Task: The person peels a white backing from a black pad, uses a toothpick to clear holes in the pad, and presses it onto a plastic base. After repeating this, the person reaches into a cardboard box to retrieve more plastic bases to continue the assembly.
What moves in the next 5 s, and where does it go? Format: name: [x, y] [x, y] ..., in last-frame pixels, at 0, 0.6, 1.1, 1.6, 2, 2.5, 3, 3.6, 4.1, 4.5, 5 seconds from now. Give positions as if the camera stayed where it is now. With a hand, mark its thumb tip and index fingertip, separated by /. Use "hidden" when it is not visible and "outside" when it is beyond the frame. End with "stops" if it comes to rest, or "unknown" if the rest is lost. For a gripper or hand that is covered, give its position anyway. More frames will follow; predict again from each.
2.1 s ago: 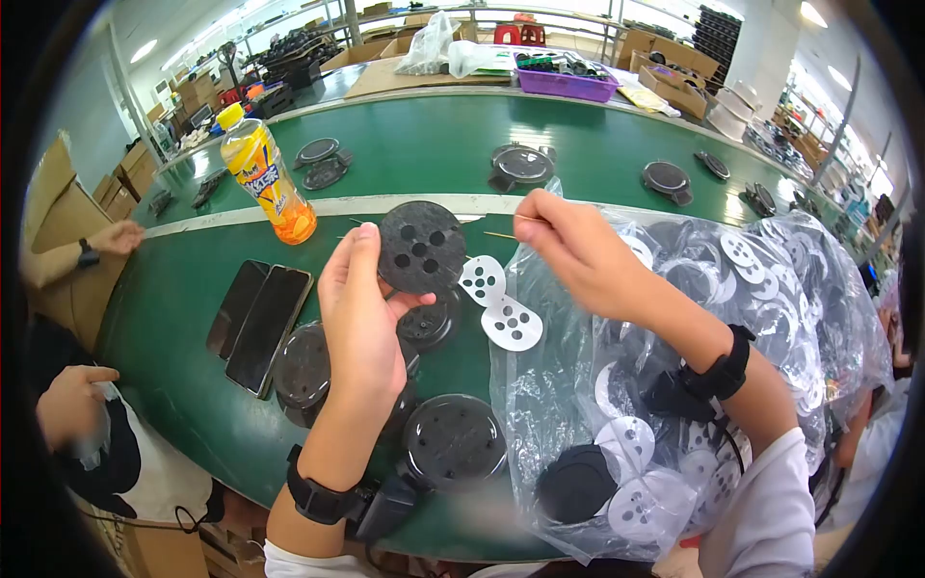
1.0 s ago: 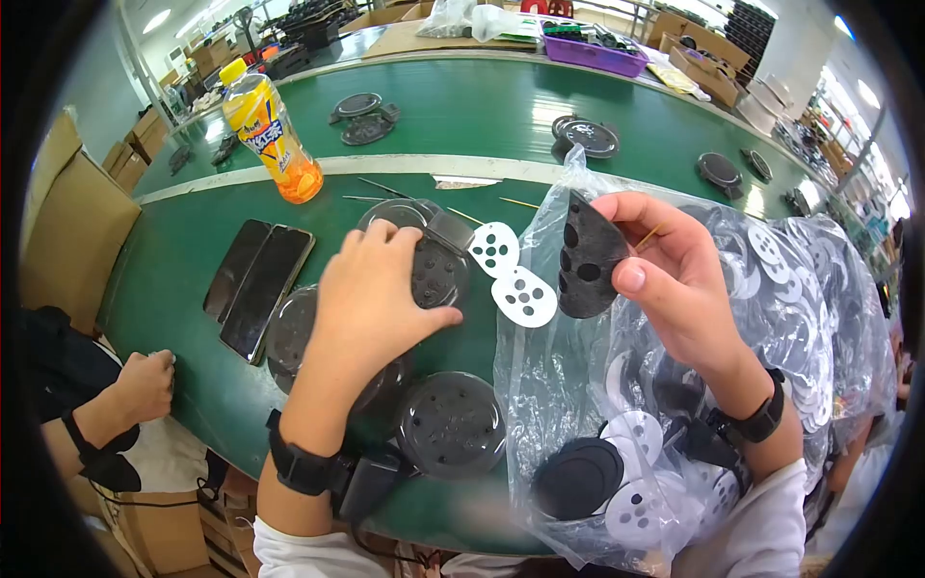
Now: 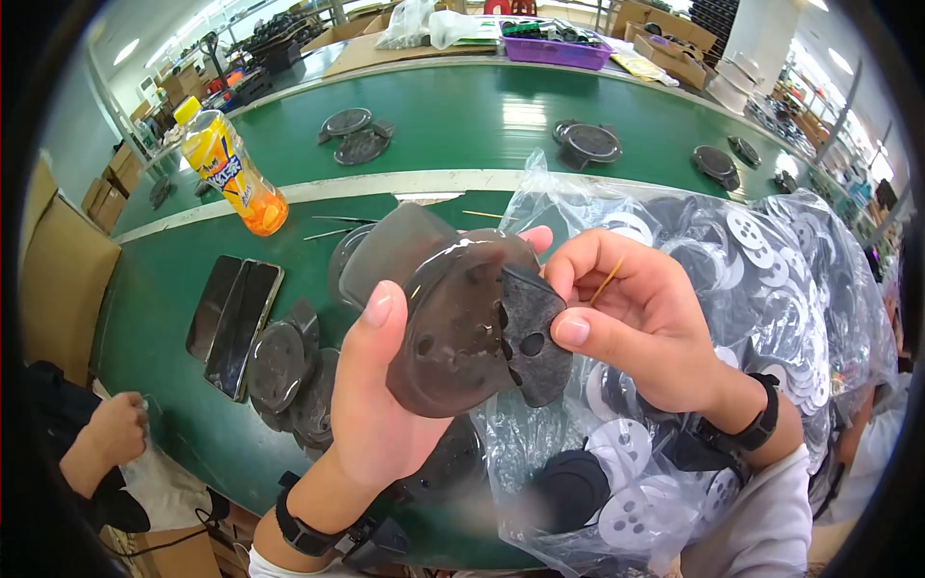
black round pad: [533, 335] [532, 319] [528, 321] [546, 305] [553, 304] [571, 299] [575, 304] [562, 314] [528, 316] [519, 320] [467, 270]
smoky plastic base: [448, 318] [422, 304] [429, 310] [489, 294] [506, 296] [523, 301] [527, 303] [531, 305] [521, 306] [509, 309] [462, 270]
wooden toothpick: [607, 280] [602, 276] [602, 279] [615, 270] [613, 268] [612, 265] [611, 254] [608, 245] [619, 242] [615, 251] hidden
left hand: [371, 283]/[506, 240] [283, 290]/[412, 221] [387, 360]/[448, 229] [456, 322]/[483, 232] [470, 324]/[491, 241] [494, 338]/[499, 244] unknown
right hand: [563, 323]/[564, 296] [557, 313]/[550, 291] [558, 311]/[555, 295] [559, 310]/[580, 292] [554, 316]/[586, 294] [542, 334]/[602, 298] [541, 338]/[614, 291] [544, 322]/[612, 287] [545, 308]/[601, 263] [556, 298]/[573, 280] [518, 224]/[534, 258]

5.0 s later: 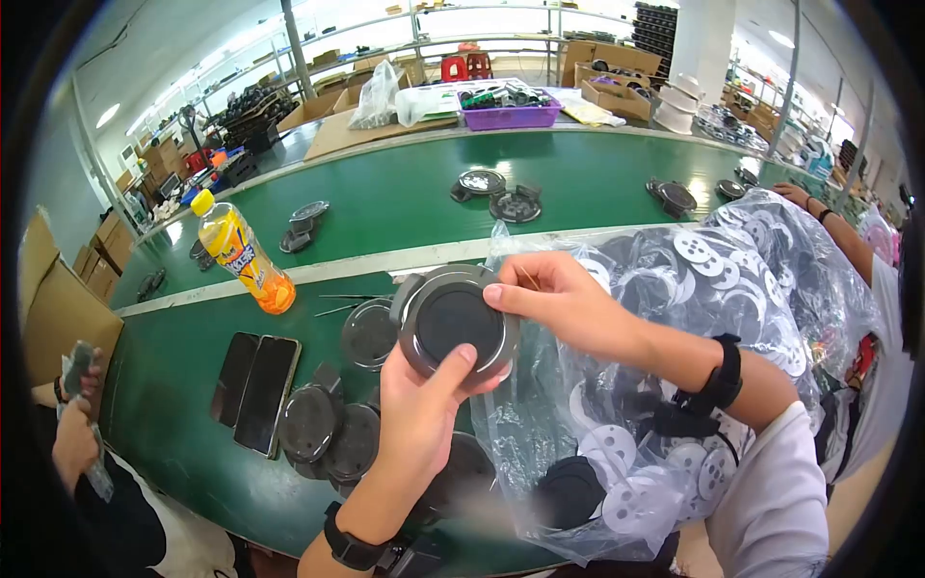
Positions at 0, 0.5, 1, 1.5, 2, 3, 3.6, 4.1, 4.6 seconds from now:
black round pad: [458, 325] [437, 193] stops
smoky plastic base: [455, 325] [437, 196] stops
wooden toothpick: hidden hidden hidden [553, 370] [550, 370] [543, 371] [542, 365] [538, 363] [534, 361]
black round pad: [569, 491] [569, 491] [530, 450] [518, 387] [481, 357] [476, 365] [471, 365] [475, 382] [484, 397]
white perforated backing paper: hidden hidden hidden hidden [484, 353] [479, 362] [474, 364] [480, 379] [489, 391]
left hand: [473, 345]/[459, 313] [402, 329]/[398, 315] [450, 337]/[469, 345] [483, 345]/[500, 361] [465, 348]/[464, 319] [461, 353]/[456, 328] [477, 378]/[443, 337] [492, 380]/[467, 354] [508, 393]/[481, 347]
right hand: [489, 288]/[505, 310] [479, 278]/[481, 260] [564, 459]/[560, 441] [554, 384]/[529, 373] [577, 341]/[559, 336] [582, 366]/[551, 351] [568, 365]/[555, 355] [561, 362]/[550, 363] [553, 372]/[551, 364]

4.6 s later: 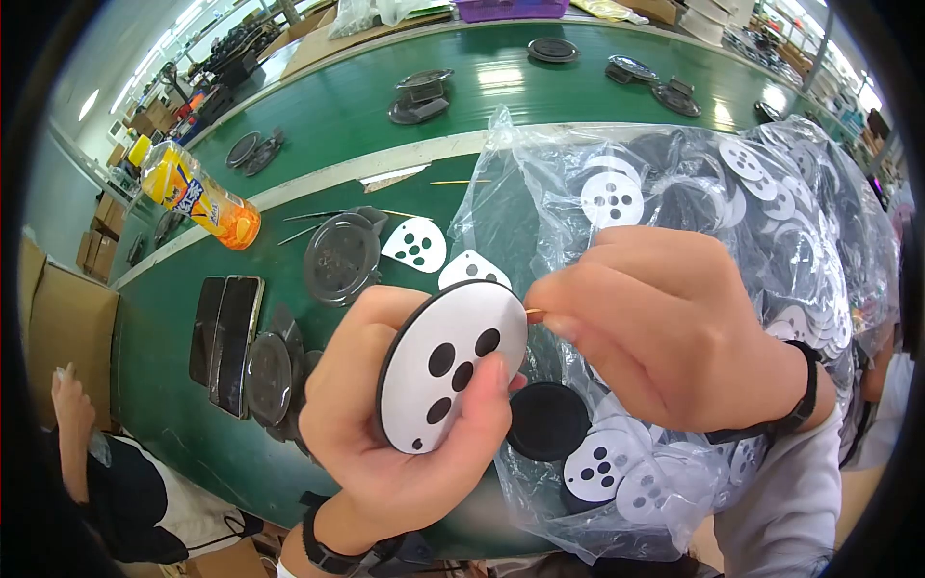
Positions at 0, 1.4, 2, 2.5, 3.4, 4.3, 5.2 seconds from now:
wooden toothpick: [533, 311] [577, 349] [562, 363] [525, 436] hidden hidden [631, 220]
black round pad: [452, 367] [467, 398] [461, 327] [449, 341] [436, 318] [502, 291] [531, 272]
white perforated backing paper: [454, 367] [470, 399] [456, 346] [460, 400] [474, 356] stops
smoky plastic base: [452, 446] [452, 446] [452, 446] [452, 446] [452, 446] [452, 446] [411, 353]
left hand: [487, 369]/[434, 294] [505, 366]/[475, 384] [465, 333]/[467, 263] [403, 293]/[474, 275] [392, 310]/[431, 270] [440, 301]/[448, 308] [397, 320]/[398, 308]
right hand: [565, 330]/[562, 318] [528, 348]/[533, 324] [539, 339]/[549, 332] [536, 404]/[515, 393] [557, 278]/[510, 243] [542, 346]/[508, 213] [598, 284]/[511, 207]

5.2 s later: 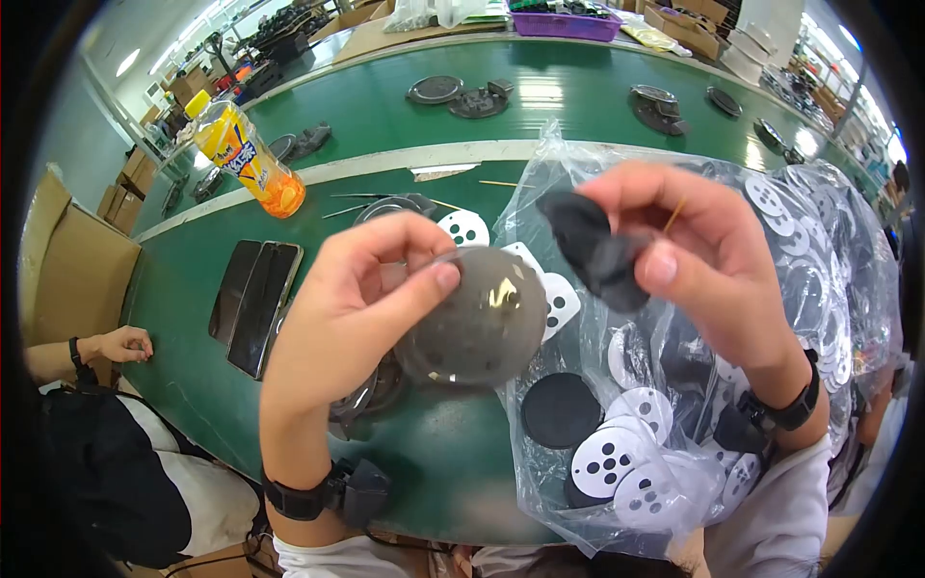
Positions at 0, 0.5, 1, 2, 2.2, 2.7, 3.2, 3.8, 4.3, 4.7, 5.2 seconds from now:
wooden toothpick: [673, 217] [629, 235] [609, 260] [640, 296] [645, 302] [627, 288] [607, 273] [650, 225] [626, 249] [609, 265] [590, 283]
black round pad: [596, 249] [585, 277] [578, 311] [558, 310] [552, 315] [542, 323] [528, 327] [543, 318] [528, 305] [541, 87] [541, 87]
smoky plastic base: [471, 316] [476, 280] [462, 289] [501, 326] [498, 321] [505, 321] [509, 320] [541, 308] [526, 304] [541, 91] [541, 91]
left hand: [455, 290]/[457, 279] [437, 212]/[481, 201] [366, 208]/[499, 206] [417, 229]/[545, 257] [385, 236]/[524, 246] [419, 246]/[530, 248] [507, 349]/[553, 261] [555, 356]/[528, 202] [520, 314]/[519, 233] [336, 199]/[374, 175] [507, 384]/[489, 333]
right hand: [651, 255]/[579, 200] [606, 263]/[556, 244] [609, 292]/[570, 288] [578, 332]/[585, 292] [561, 356]/[576, 284] [531, 370]/[566, 269] [536, 400]/[546, 240] [598, 280]/[621, 262] [599, 271]/[623, 282] [613, 88]/[602, 109] [600, 292]/[585, 312]

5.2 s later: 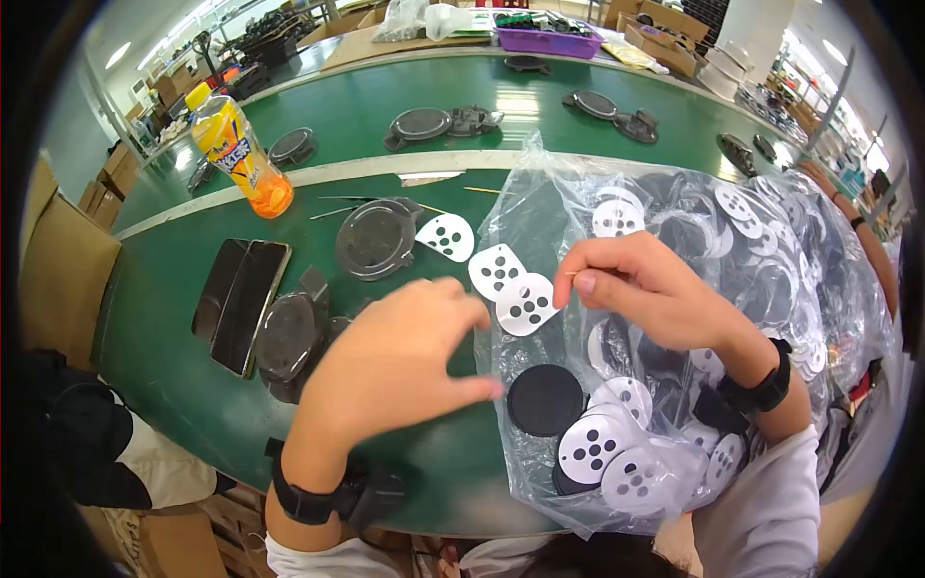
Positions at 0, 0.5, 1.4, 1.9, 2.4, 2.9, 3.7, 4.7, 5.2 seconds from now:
wooden toothpick: [572, 273] [573, 281] [575, 300] [579, 297] [583, 296] [582, 305] [576, 301] hidden hidden
black round pad: [545, 400] [563, 385] [505, 286] [512, 287] [535, 315] [532, 320] [522, 320] [541, 292] [372, 228]
white perforated backing paper: hidden hidden [495, 299] [503, 301] [529, 326] [525, 332] [515, 331] [530, 321] [524, 382]
left hand: [497, 370]/[479, 322] [538, 391]/[551, 365] [510, 276]/[463, 256] [526, 296]/[483, 254] [565, 344]/[538, 284] [555, 348]/[533, 290] [543, 334]/[533, 293] [532, 310]/[534, 256] [334, 198]/[363, 190]
right hand: [581, 281]/[569, 300] [604, 233]/[581, 255] [595, 292]/[588, 280] [605, 289]/[591, 281] [607, 287]/[594, 276] [603, 297]/[592, 287] [580, 312]/[593, 285] [595, 347]/[590, 307] [570, 341]/[570, 319]

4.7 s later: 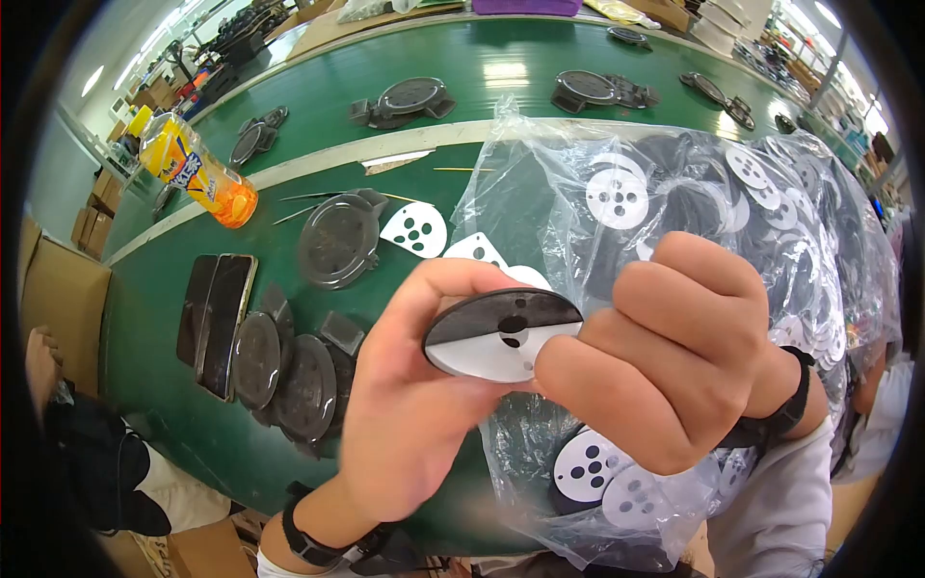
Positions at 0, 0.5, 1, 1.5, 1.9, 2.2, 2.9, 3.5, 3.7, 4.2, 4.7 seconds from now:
wooden toothpick: hidden hidden hidden [556, 306] [550, 301] [578, 277] [597, 234] [593, 232] [592, 229] [589, 230] [596, 206]
black round pad: [503, 329] [304, 246] [434, 316] [514, 376] [538, 367] [514, 345] [528, 292] [537, 285] [539, 279] [536, 276] [551, 256]
white perforated backing paper: [499, 355] [498, 425] [480, 313] stops
smoky plastic base: [257, 357] [257, 357] [257, 357] [257, 357] [257, 357] [254, 355] [247, 349] [353, 358] [366, 350] [326, 335] [281, 247]
smoky plastic base: hidden hidden hidden [234, 419] [234, 419] hidden hidden hidden hidden [323, 376] [404, 350]
left hand: [492, 354]/[497, 270] [255, 218]/[287, 203] [376, 258]/[410, 262] [457, 332]/[510, 329] [439, 314]/[499, 304] [313, 296]/[299, 230] [279, 302]/[238, 284] [369, 266]/[337, 286] [362, 275]/[344, 291] [318, 256]/[303, 261] [285, 260]/[267, 211]
right hand: [588, 378]/[577, 340] [556, 368]/[552, 348] [573, 234]/[582, 250] [578, 439]/[491, 311] [597, 469]/[475, 309] [562, 406]/[491, 275] [562, 300]/[519, 246] [570, 295]/[520, 234] [571, 294]/[520, 228] [569, 291]/[518, 231] [588, 269]/[529, 213]

